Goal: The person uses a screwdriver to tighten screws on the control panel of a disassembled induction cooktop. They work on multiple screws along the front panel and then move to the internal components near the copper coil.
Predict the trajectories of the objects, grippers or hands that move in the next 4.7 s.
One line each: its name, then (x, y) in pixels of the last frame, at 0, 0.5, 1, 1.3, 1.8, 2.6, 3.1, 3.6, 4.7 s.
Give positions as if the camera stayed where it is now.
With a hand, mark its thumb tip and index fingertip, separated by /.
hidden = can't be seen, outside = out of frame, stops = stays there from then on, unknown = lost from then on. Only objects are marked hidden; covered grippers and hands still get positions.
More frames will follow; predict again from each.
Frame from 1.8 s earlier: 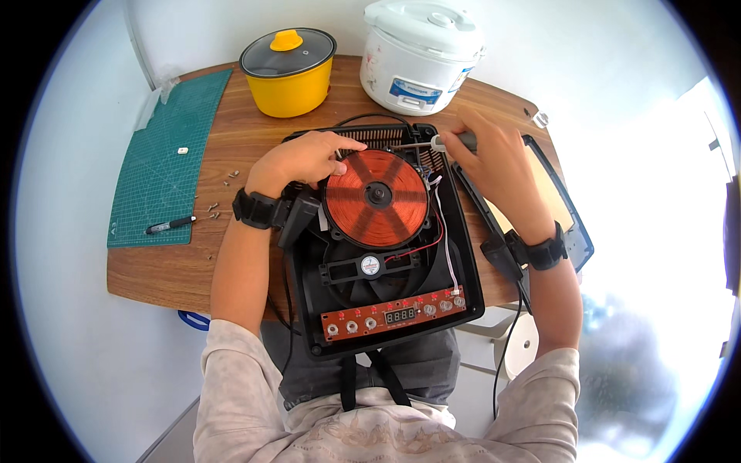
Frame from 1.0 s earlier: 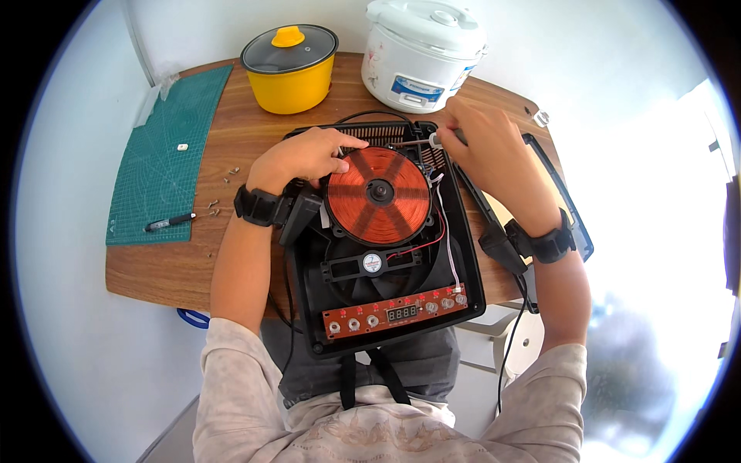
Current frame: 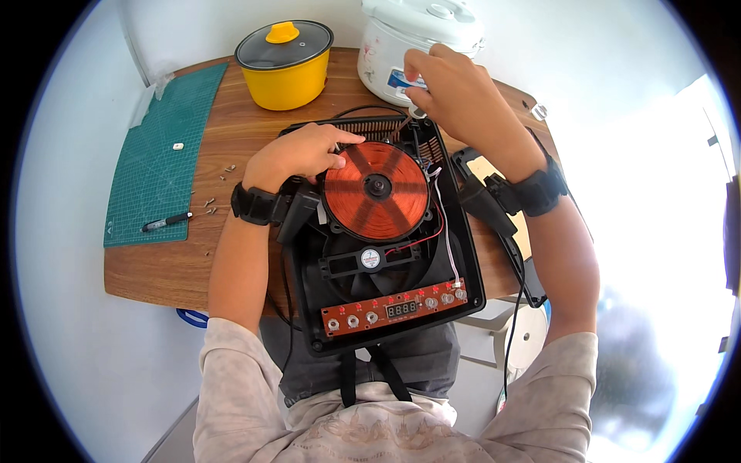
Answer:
right hand: (413, 89)/(417, 73) (408, 95)/(414, 67) (406, 96)/(417, 84) (403, 126)/(405, 117) (447, 110)/(456, 95) (456, 98)/(466, 84) (457, 88)/(465, 83) (450, 85)/(461, 85) (433, 91)/(463, 78)

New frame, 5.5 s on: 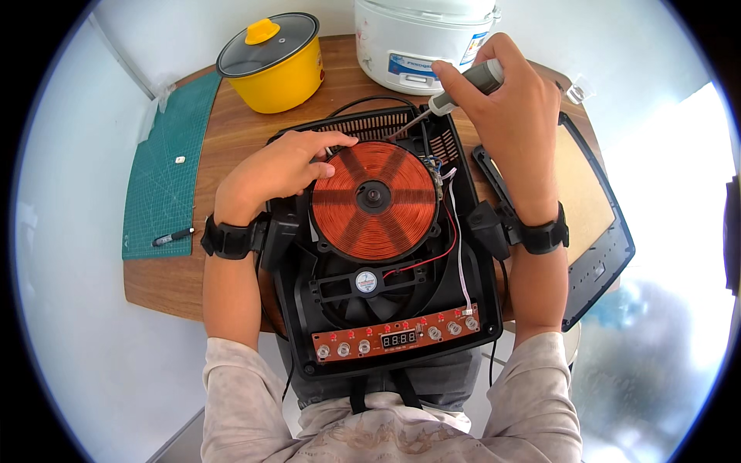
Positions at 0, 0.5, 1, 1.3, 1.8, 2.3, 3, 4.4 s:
right hand: (436, 70)/(479, 70) (433, 66)/(479, 75) (439, 78)/(463, 77) (449, 70)/(476, 66) (450, 68)/(480, 79) (447, 67)/(476, 75) (441, 63)/(483, 89) (430, 90)/(460, 87)

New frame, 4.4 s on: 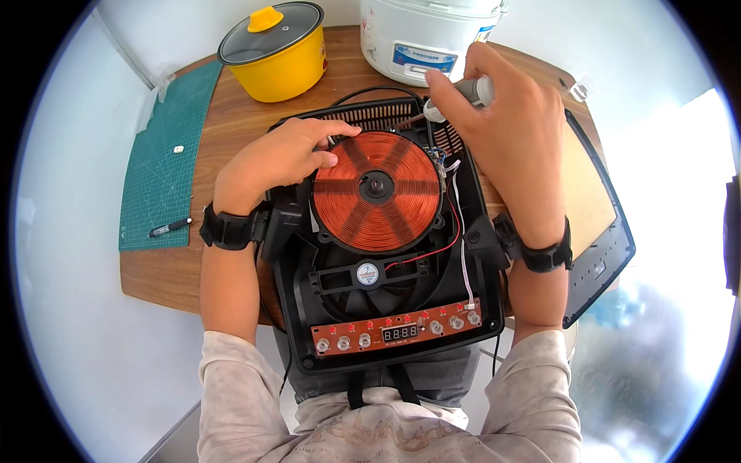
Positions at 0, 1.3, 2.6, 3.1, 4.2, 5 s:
right hand: (436, 79)/(466, 78) (453, 99)/(479, 72) (444, 80)/(466, 73) (446, 69)/(478, 72) (437, 87)/(461, 73) (413, 109)/(429, 72)

